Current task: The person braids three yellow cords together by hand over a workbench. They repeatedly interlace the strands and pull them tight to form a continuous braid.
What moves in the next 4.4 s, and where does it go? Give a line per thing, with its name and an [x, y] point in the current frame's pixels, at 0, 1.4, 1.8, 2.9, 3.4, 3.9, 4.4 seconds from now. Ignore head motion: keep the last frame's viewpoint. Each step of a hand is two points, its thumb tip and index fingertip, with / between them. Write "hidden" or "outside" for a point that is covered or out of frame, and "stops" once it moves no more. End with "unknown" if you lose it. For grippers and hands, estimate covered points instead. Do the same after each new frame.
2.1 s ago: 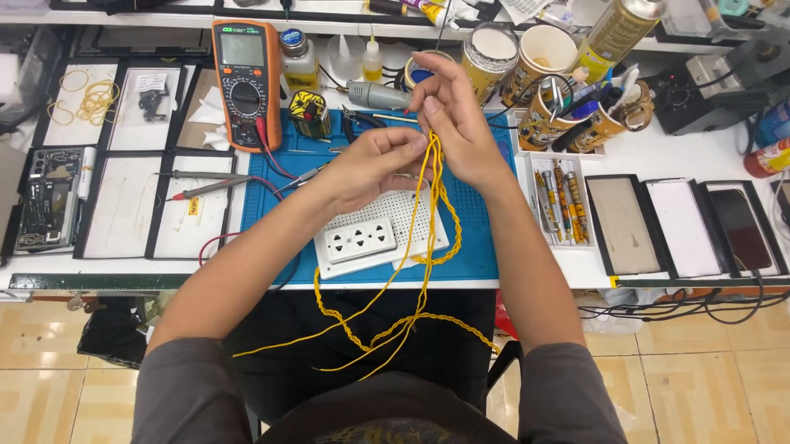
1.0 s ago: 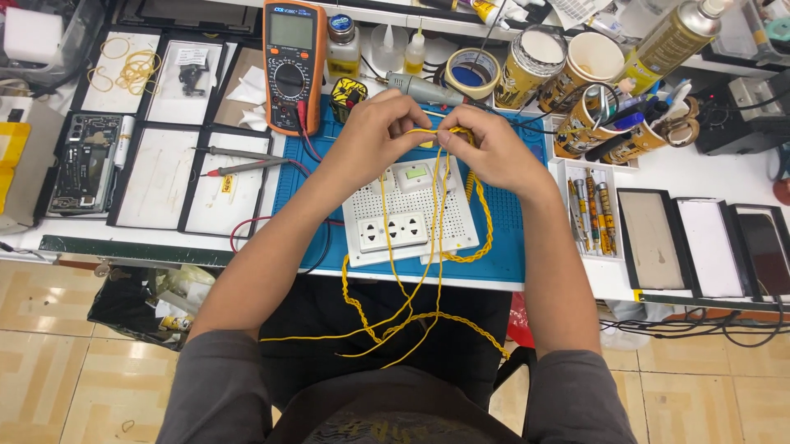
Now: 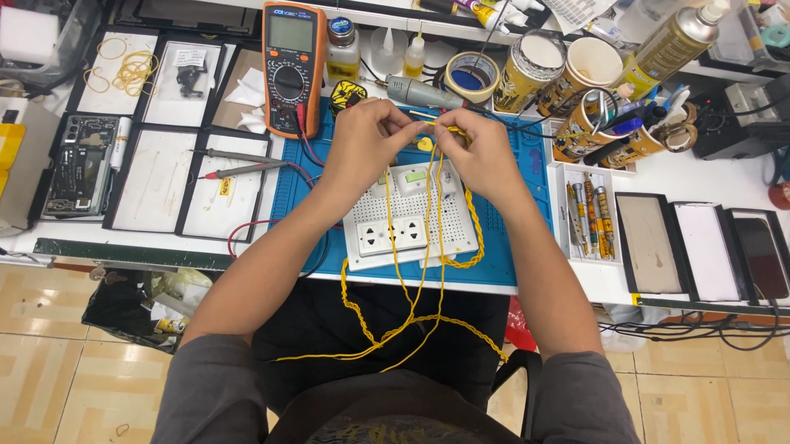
yellow braided cords: [438, 185] [472, 179] [470, 181] [490, 176] [463, 191] [425, 197] [419, 188]
left hand: [419, 125]/[412, 125] [432, 163]/[442, 156] [437, 167]/[439, 162] [243, 350]/[265, 373] [317, 196]/[309, 174] [442, 138]/[441, 130] [440, 144]/[441, 125]
right hand: [437, 130]/[428, 129] [467, 100]/[457, 105] [465, 102]/[452, 109] [504, 78]/[494, 88] [465, 108]/[454, 117] [462, 110]/[448, 95] [450, 117]/[439, 104]

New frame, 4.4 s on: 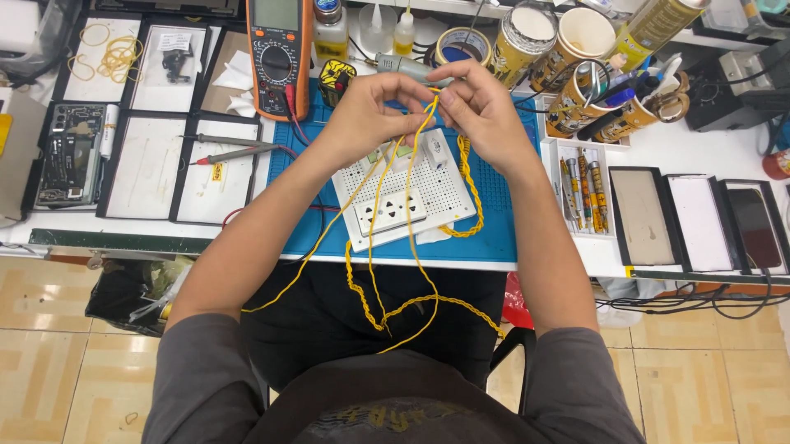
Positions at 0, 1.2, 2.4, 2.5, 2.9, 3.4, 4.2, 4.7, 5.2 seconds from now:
left hand: [431, 120]/[432, 101] [412, 91]/[411, 91] [417, 91]/[397, 98] [418, 97]/[393, 100] [409, 103]/[404, 95] [408, 113]/[413, 107] [421, 120]/[429, 125] [420, 112]/[436, 126] [408, 112]/[418, 109]
right hand: [440, 92]/[429, 80] [428, 106]/[422, 106] [428, 103]/[434, 111] [426, 108]/[432, 114] [439, 97]/[435, 96] [444, 87]/[434, 87] [456, 79]/[451, 80] [451, 83]/[447, 87] [445, 93]/[441, 97]

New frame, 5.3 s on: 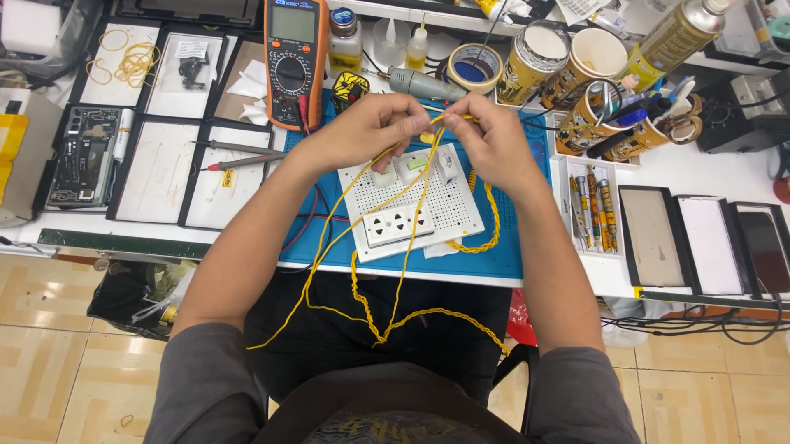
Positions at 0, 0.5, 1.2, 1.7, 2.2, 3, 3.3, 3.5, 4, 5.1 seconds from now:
yellow braided cords: [427, 173] [419, 179] [425, 174] [426, 173] [395, 179] [411, 176] [411, 174] [391, 170] [395, 171] [399, 177]
left hand: [423, 119]/[434, 132] [433, 117]/[432, 126] [434, 133]/[446, 129] [444, 140]/[446, 121] [423, 128]/[429, 126] [433, 133]/[445, 132] [433, 136]/[445, 128] [424, 118]/[434, 111] [422, 111]/[439, 95] [429, 120]/[435, 119]
right hand: [448, 116]/[443, 121] [454, 107]/[438, 98] [457, 102]/[443, 89] [455, 103]/[446, 91] [441, 117]/[435, 121] [456, 105]/[452, 113] [454, 105]/[447, 112] [456, 102]/[439, 96] [465, 95]/[453, 81] [447, 129]/[449, 116]

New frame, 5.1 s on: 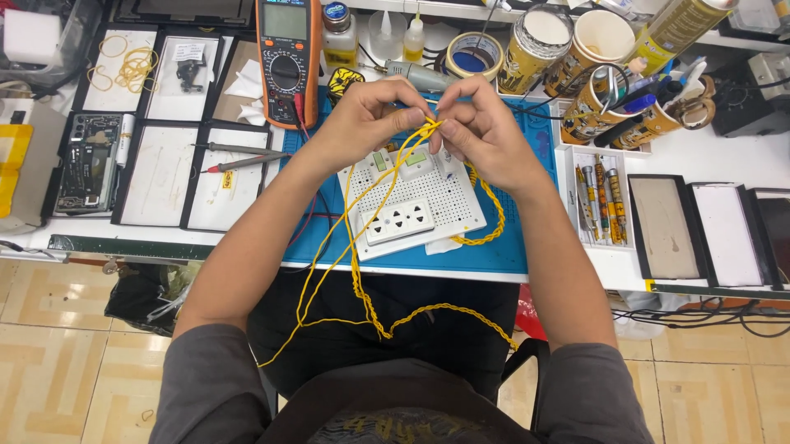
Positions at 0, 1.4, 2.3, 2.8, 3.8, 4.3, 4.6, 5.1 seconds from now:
yellow braided cords: [395, 175] [393, 171] [417, 159] [441, 162] [444, 171] [421, 174] [422, 174] [413, 197]
left hand: [424, 115]/[430, 114] [421, 109]/[418, 111] [424, 120]/[408, 156] [303, 322]/[330, 344] [462, 102]/[457, 93] [421, 122]/[434, 111] [419, 124]/[432, 121] [422, 176]/[405, 187]
right hand: [442, 124]/[444, 110] [439, 118]/[429, 106] [467, 99]/[458, 113] [483, 94]/[475, 101] [487, 81]/[460, 67] [449, 112]/[438, 83] [452, 108]/[439, 88] [443, 122]/[430, 124]

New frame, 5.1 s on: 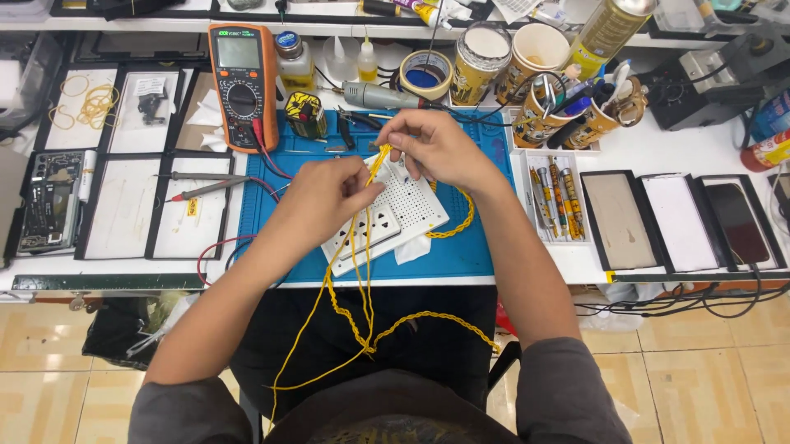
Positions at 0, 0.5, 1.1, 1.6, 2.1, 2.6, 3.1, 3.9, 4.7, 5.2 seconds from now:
yellow braided cords: [369, 210] [392, 192] [363, 186] [357, 201] [353, 206] [354, 205] [370, 195] [348, 185] [345, 174] [344, 175]
left hand: [376, 189]/[361, 201] outside [288, 279]/[280, 265] [390, 135]/[398, 126] [383, 145]/[392, 142] [387, 151]/[393, 151] [397, 163]/[376, 172] [370, 130]/[372, 104] [367, 129]/[373, 128] [357, 122]/[361, 119]
right hand: [391, 136]/[379, 140] [426, 99]/[413, 103] [406, 106]/[400, 102] [410, 113]/[401, 97] [402, 123]/[397, 106] [398, 122]/[395, 107] [399, 108]/[401, 105] [402, 102]/[393, 103] [387, 139]/[367, 104] [380, 136]/[361, 129]

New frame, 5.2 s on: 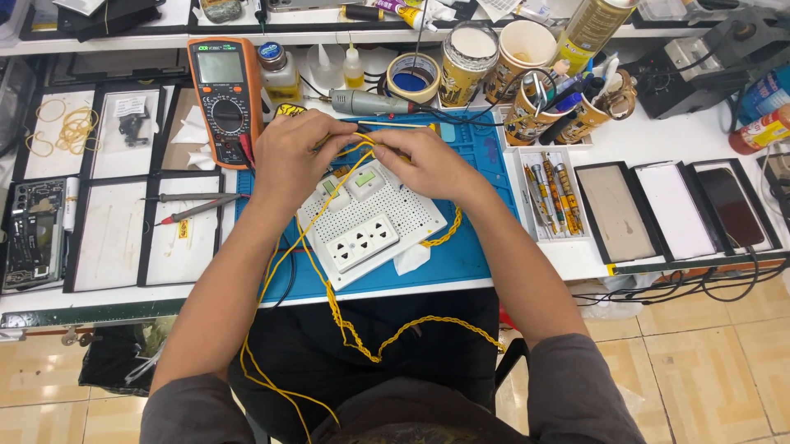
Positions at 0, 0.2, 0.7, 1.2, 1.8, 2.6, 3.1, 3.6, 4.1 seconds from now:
yellow braided cords: [339, 187] [339, 186] [349, 200] [351, 198] [361, 198] [375, 203] [395, 210] [368, 223] [365, 199]
left hand: [349, 132]/[353, 129] [346, 130]/[356, 127] [355, 145]/[368, 142] [354, 135]/[349, 136] [352, 157]/[354, 145] [353, 160]/[358, 161] [243, 346]/[231, 397] [154, 318]/[156, 307] [379, 150]/[380, 145]
right hand: [373, 145]/[354, 139] [378, 138]/[353, 138] [378, 161]/[357, 175] [378, 152]/[358, 163] [387, 145]/[372, 159] [378, 147]/[373, 162] [420, 119]/[419, 141] [397, 128]/[364, 117] [395, 133]/[369, 89]

